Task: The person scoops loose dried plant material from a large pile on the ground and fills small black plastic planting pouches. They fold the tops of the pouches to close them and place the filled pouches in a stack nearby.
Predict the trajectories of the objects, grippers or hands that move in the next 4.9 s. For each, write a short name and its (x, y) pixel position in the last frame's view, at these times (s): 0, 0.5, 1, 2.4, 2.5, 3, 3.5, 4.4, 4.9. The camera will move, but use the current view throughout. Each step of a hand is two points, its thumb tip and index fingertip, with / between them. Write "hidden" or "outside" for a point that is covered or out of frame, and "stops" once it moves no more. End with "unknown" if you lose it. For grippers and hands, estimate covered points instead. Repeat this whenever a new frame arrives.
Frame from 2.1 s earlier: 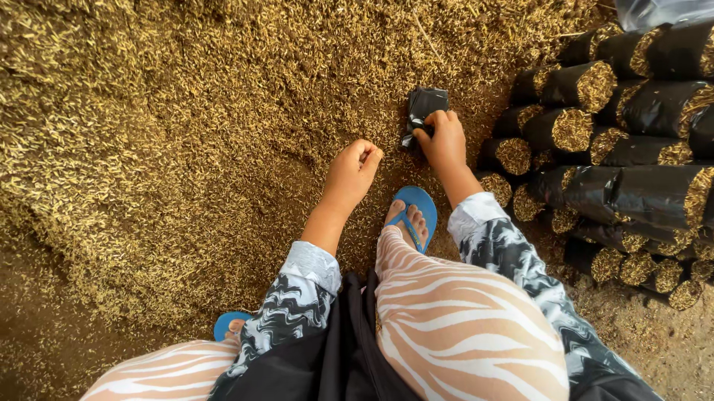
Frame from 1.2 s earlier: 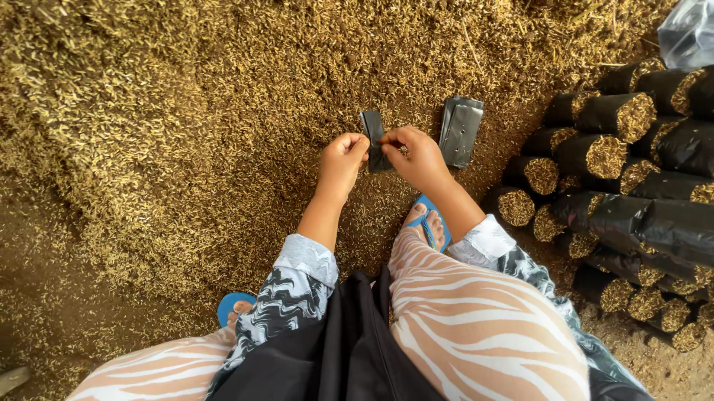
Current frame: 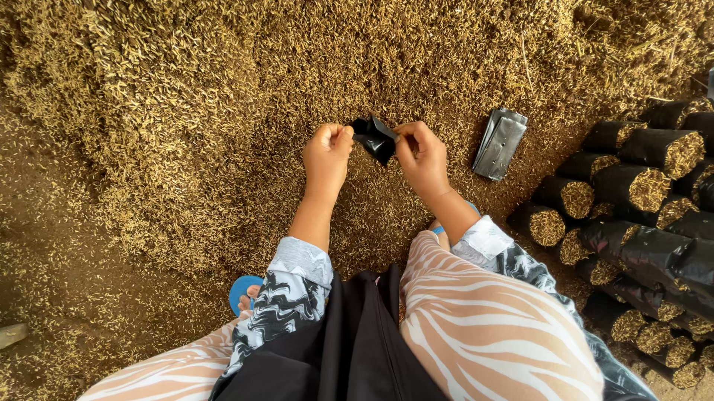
black plastic planting pouch: (375, 139) (377, 136) (377, 140) (377, 142) (378, 138) (393, 140) (395, 122) (373, 147) (365, 143)
left hand: (350, 129)/(349, 136) (366, 140)/(359, 142) (368, 147)/(361, 140) (346, 137)/(346, 139) (345, 137)/(345, 139) (367, 141)/(357, 131) (357, 143)/(357, 134) (353, 144)/(350, 132) (358, 140)/(353, 134)
right hand: (398, 138)/(399, 133) (395, 132)/(395, 115) (387, 138)/(389, 119) (405, 135)/(410, 122) (407, 127)/(411, 120) (405, 112)/(393, 123) (381, 144)/(386, 153) (410, 116)/(364, 126) (374, 122)/(348, 131)

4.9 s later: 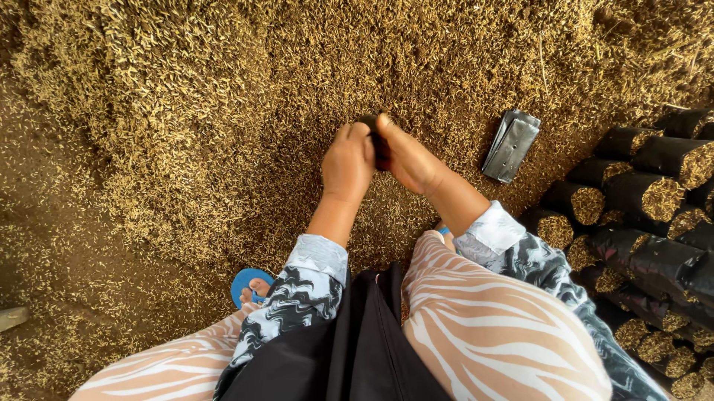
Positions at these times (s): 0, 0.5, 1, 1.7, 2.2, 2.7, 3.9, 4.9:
black plastic planting pouch: (376, 139) (331, 144) (330, 141) (364, 139) (367, 141) (364, 136) stops
left hand: (369, 136)/(364, 129) (311, 135)/(305, 140) (312, 132)/(305, 138) (349, 131)/(343, 131) (352, 133)/(347, 131) (348, 134)/(340, 130) (355, 134)/(347, 131) (351, 132)/(348, 128)
right hand: (387, 118)/(359, 127) (344, 135)/(323, 116) (375, 150)/(367, 122) (388, 83)/(384, 74) (362, 118)/(357, 111) (380, 132)/(383, 119) (371, 97)/(380, 62) (370, 126)/(368, 111)

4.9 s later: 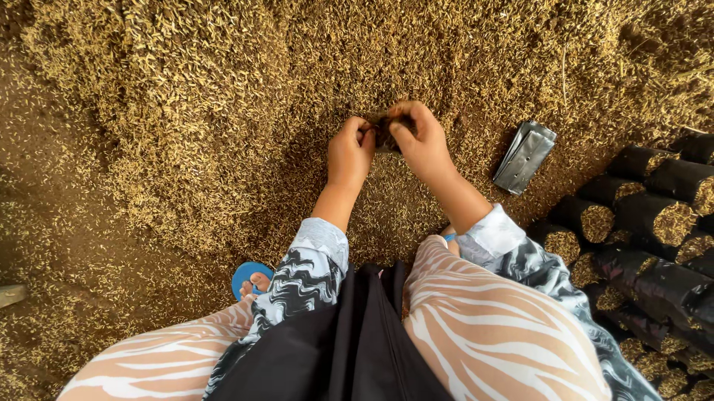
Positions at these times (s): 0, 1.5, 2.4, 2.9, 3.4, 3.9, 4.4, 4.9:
left hand: (371, 133)/(368, 128) (371, 151)/(360, 157) (380, 158)/(377, 157) (369, 124)/(361, 134) (379, 139)/(365, 134) (380, 135)/(368, 135) (377, 134)/(368, 138) (368, 151)/(362, 157)
right hand: (392, 127)/(392, 112) (403, 144)/(406, 130) (390, 178)/(393, 156) (407, 143)/(399, 135) (407, 124)/(402, 91) (426, 117)/(424, 117) (401, 145)/(420, 135) (389, 128)/(395, 114)

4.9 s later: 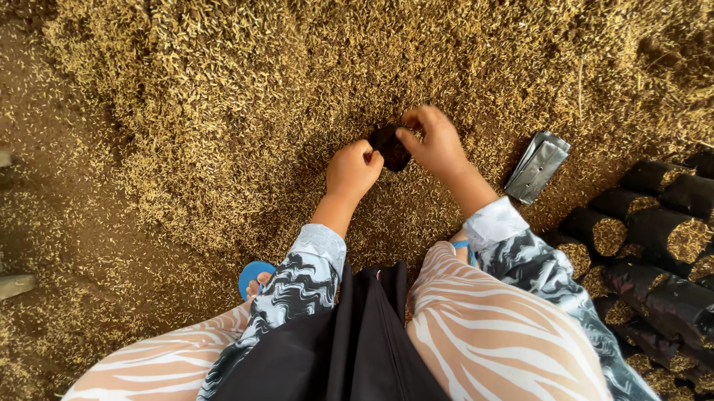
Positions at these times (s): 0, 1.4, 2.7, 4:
left hand: (377, 154)/(371, 160) (377, 145)/(372, 145) (376, 144)/(370, 145) (378, 151)/(371, 153)
right hand: (400, 132)/(407, 118) (410, 158)/(399, 142) (430, 105)/(435, 83) (393, 181)/(386, 148)

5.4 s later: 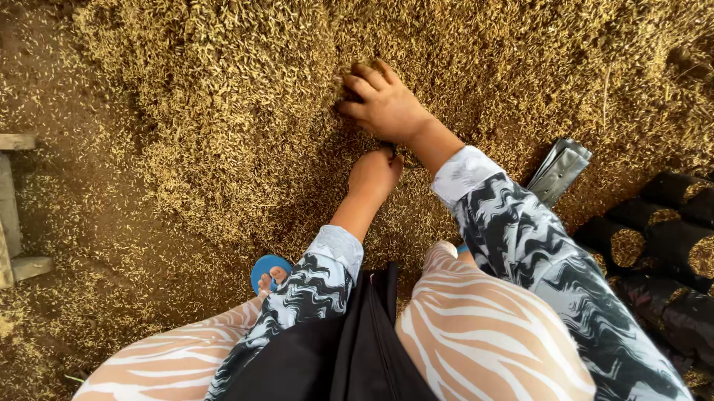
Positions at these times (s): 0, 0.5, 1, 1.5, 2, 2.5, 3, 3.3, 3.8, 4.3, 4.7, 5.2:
black plastic planting pouch: (397, 151) (412, 149) (405, 151) (403, 157) (404, 149) (407, 150) (405, 149) (405, 150) (398, 151) (400, 153) (404, 153) (406, 155)
left hand: (400, 159)/(392, 160) (403, 155)/(390, 164) (394, 154)/(389, 163) (390, 157)/(385, 163) (394, 138)/(385, 141) (404, 156)/(386, 165) (398, 155)/(381, 170) (396, 157)/(380, 171) (387, 156)/(381, 158) (388, 153)/(381, 158) (396, 142)/(379, 157) (395, 151)/(380, 157)
right hand: (357, 122)/(340, 108) (429, 102)/(429, 90) (427, 174)/(415, 152) (417, 183)/(401, 154) (405, 134)/(412, 122) (412, 161)/(430, 144) (424, 117)/(400, 96) (434, 124)/(419, 114) (415, 157)/(402, 138) (412, 186)/(395, 149) (451, 144)/(448, 123) (432, 150)/(427, 134)

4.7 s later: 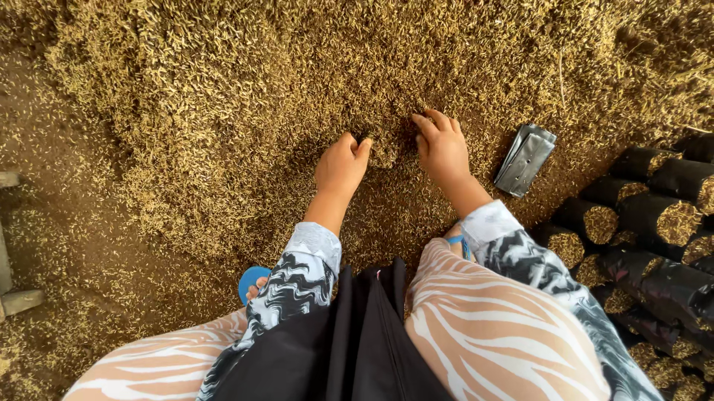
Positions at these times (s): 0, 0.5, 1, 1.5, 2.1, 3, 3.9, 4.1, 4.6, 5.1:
black plastic planting pouch: (379, 150) (381, 151) (375, 146) (379, 148) (388, 151) (614, 238) (627, 241) stops
black plastic planting pouch: hidden hidden hidden hidden hidden (545, 164) (536, 156) (529, 152) (464, 151) (468, 150)
black plastic planting pouch: hidden hidden hidden hidden hidden hidden (535, 153) (530, 151) (510, 145) (536, 158)
left hand: (368, 140)/(355, 156) (369, 148)/(355, 156) (361, 149)/(356, 149) (374, 152)/(354, 168) (379, 155)/(371, 158) (513, 189)/(508, 182) (493, 183)/(490, 178) (493, 173)/(492, 164) (449, 151)/(445, 151) (450, 157)/(444, 158)
right hand: (424, 137)/(418, 116) (404, 144)/(398, 129) (381, 178)/(369, 143) (387, 154)/(401, 139) (387, 175)/(380, 134) (591, 246)/(627, 219) (527, 160)/(533, 161) (525, 161)/(529, 160) (501, 152)/(503, 156) (463, 156)/(468, 154)

